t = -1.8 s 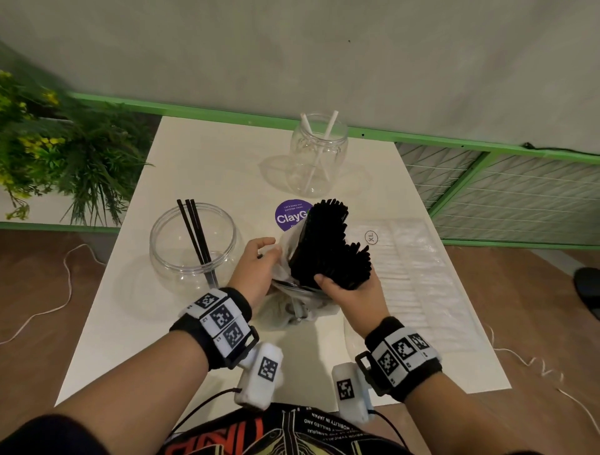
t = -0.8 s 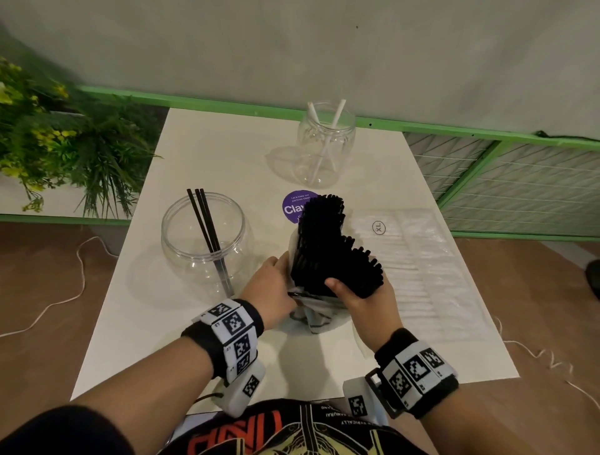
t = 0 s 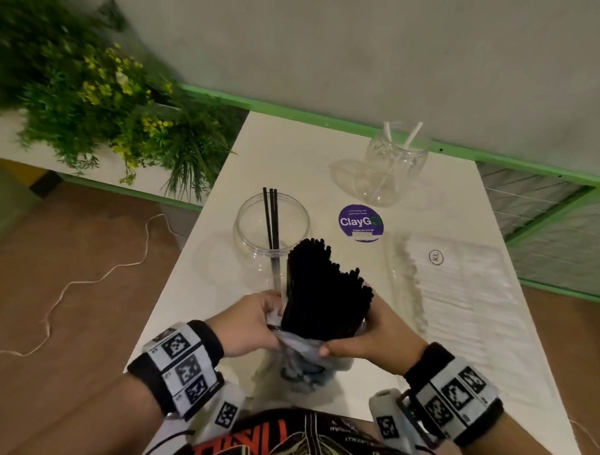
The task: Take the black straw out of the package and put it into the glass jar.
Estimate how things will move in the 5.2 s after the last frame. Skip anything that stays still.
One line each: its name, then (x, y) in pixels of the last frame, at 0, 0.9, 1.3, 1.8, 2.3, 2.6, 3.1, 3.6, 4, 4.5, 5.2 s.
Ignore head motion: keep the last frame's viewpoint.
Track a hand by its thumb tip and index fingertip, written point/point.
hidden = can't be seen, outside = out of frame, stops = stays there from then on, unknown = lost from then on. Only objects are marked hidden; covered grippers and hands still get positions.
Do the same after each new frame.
plastic package of black straws: (316, 319) (225, 288) (215, 289) (222, 292) (217, 298) (220, 294) stops
bunch of black straws: hidden hidden (250, 272) (260, 236) (272, 177) (297, 142) (287, 178) (284, 208) (268, 217) (281, 211) (288, 223)
left hand: (292, 355)/(297, 332) (201, 311)/(197, 249) (226, 326)/(213, 263) (219, 313)/(205, 263) (215, 312)/(201, 267) (215, 314)/(199, 272) (214, 309)/(198, 268) (213, 312)/(197, 271) (211, 312)/(198, 270) (211, 313)/(197, 274) (212, 317)/(197, 277)
right hand: (320, 348)/(328, 290) (224, 302)/(236, 257) (222, 289)/(243, 273) (236, 224)/(249, 228) (256, 110)/(250, 117) (292, 59)/(285, 65) (281, 133)/(288, 130) (283, 183)/(296, 144) (247, 200)/(244, 183) (278, 177)/(274, 171) (275, 187)/(265, 182)

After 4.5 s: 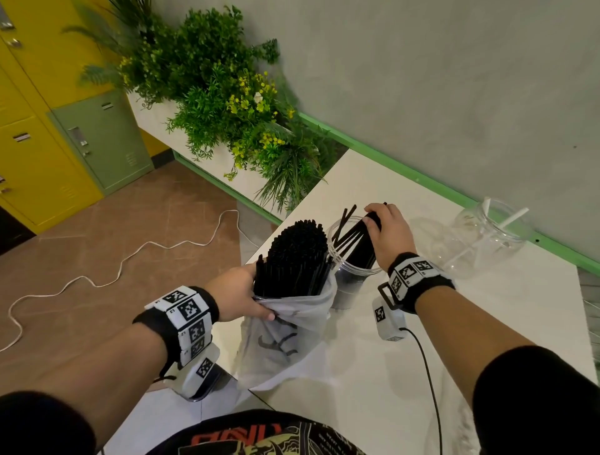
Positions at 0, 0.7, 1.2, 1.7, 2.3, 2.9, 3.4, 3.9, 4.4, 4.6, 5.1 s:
plastic package of black straws: (290, 300) (289, 304) (286, 304) (286, 309) (283, 304) (274, 299) (283, 299) (286, 298) (287, 296) stops
bunch of black straws: (361, 248) (364, 261) (359, 260) (372, 254) (372, 254) (372, 254) hidden hidden hidden hidden hidden
bunch of black straws: hidden hidden hidden hidden hidden (301, 282) (345, 251) (388, 223) (413, 212) (389, 230) (373, 246)
left hand: (274, 315)/(273, 276) (274, 319)/(270, 279) (271, 318)/(271, 281) (268, 321)/(272, 297) (279, 330)/(275, 278) (279, 313)/(269, 282) (283, 306)/(270, 279) (285, 308)/(275, 284) (283, 308)/(278, 275) (282, 309)/(280, 274) (282, 306)/(277, 278)
right hand: (369, 216)/(366, 210) (363, 224)/(355, 217) (360, 225)/(360, 202) (303, 301)/(312, 264) (275, 305)/(300, 262) (278, 291)/(292, 277) (338, 226)/(350, 218) (414, 176)/(453, 148) (447, 168)/(481, 141) (400, 196)/(422, 177) (379, 216)/(387, 206)

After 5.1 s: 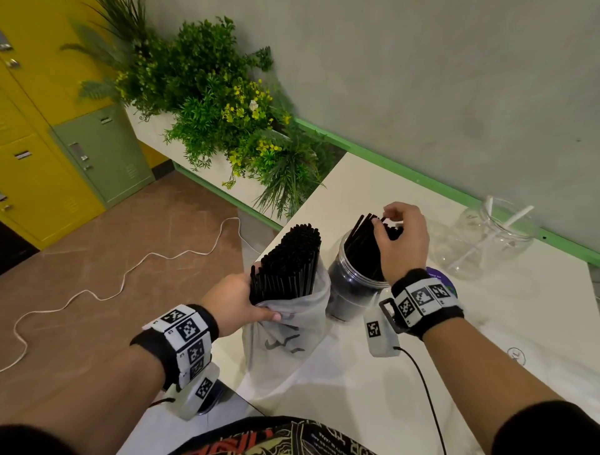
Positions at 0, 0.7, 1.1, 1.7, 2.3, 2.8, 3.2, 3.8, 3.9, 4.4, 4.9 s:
bunch of black straws: hidden hidden hidden hidden hidden (313, 279) (333, 270) (355, 248) (373, 233) (441, 211) (380, 247)
left hand: (282, 318)/(276, 288) (281, 315)/(277, 277) (281, 315)/(277, 275) (276, 319)/(275, 276) (274, 322)/(272, 292) (283, 308)/(271, 288) (285, 310)/(273, 293) (287, 306)/(274, 289) (284, 306)/(274, 290) (283, 310)/(276, 283) (283, 312)/(273, 284)
right hand: (378, 220)/(385, 210) (345, 231)/(351, 209) (364, 213)/(370, 210) (372, 218)/(377, 208) (300, 291)/(331, 229) (288, 294)/(304, 269) (306, 264)/(322, 272) (365, 205)/(365, 192) (395, 182)/(404, 168) (498, 155)/(518, 136) (387, 213)/(404, 192)

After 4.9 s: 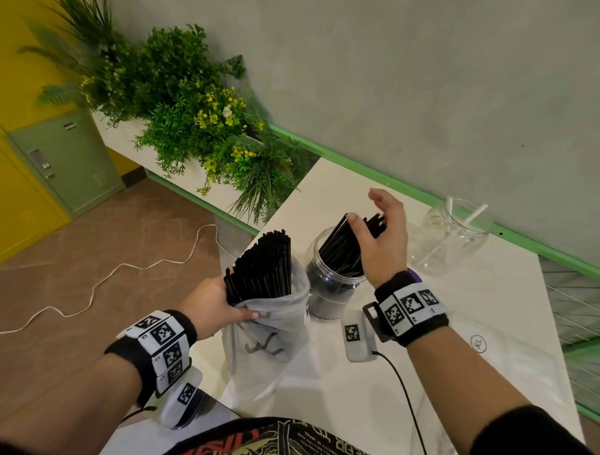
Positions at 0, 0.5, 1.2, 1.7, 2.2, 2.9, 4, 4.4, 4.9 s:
right hand: (354, 213)/(369, 194) (355, 266)/(373, 257) (332, 239)/(346, 245) (368, 232)/(367, 221) (369, 255)/(372, 232) (330, 236)/(347, 197) (341, 217)/(341, 213) (337, 220)/(344, 211) (305, 250)/(316, 216)

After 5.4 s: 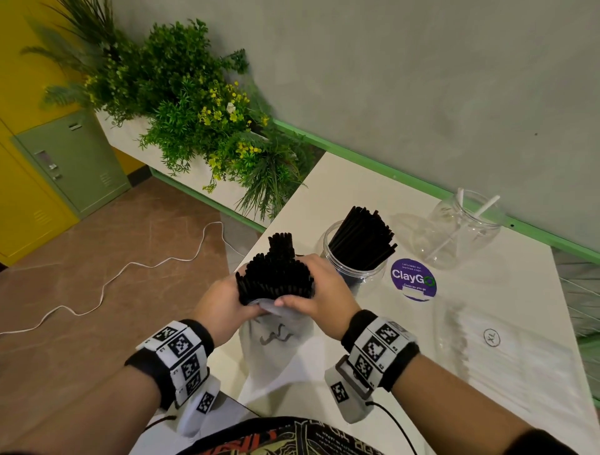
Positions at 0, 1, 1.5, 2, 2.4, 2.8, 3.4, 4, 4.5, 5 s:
bunch of black straws: hidden (328, 246) (371, 213) (406, 202) (365, 232) hidden hidden hidden hidden hidden
left hand: (273, 307)/(264, 288) (284, 308)/(270, 285) (284, 308)/(271, 282) (284, 309)/(272, 278) (284, 311)/(273, 282) (281, 307)/(270, 282) (282, 306)/(272, 277) (279, 312)/(272, 282) (277, 313)/(270, 286) (276, 313)/(267, 288)
right hand: (273, 299)/(287, 265) (321, 222)/(329, 201) (391, 159)/(413, 135) (443, 153)/(467, 131) (371, 205)/(384, 194) (379, 224)/(387, 211) (343, 229)/(364, 196) (338, 215)/(350, 206) (333, 208)/(341, 203) (334, 208)/(346, 188)

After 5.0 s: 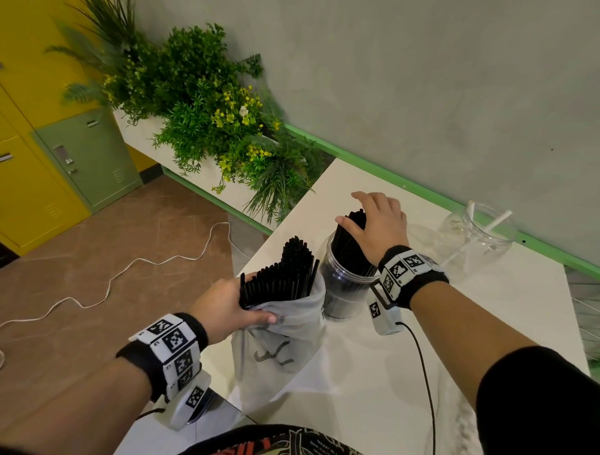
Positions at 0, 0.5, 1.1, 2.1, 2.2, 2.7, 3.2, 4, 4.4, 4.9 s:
plastic package of black straws: (277, 314) (274, 324) (282, 324) (286, 323) stops
bunch of black straws: hidden hidden (325, 283) (349, 249) (359, 240) (423, 209) (420, 218) (369, 250) hidden hidden
left hand: (277, 320)/(269, 293) (273, 329)/(264, 309) (284, 321)/(277, 298) (286, 311)/(280, 295) (285, 311)/(277, 297) (290, 315)/(278, 297) (290, 318)/(278, 300) (287, 315)/(279, 297) stops
right hand: (341, 216)/(354, 196) (283, 312)/(310, 253) (298, 285)/(320, 286) (348, 215)/(353, 195) (364, 199)/(370, 178) (460, 148)/(482, 120) (454, 163)/(474, 140) (386, 228)/(383, 221) (400, 252)/(384, 224) (350, 260)/(346, 230)

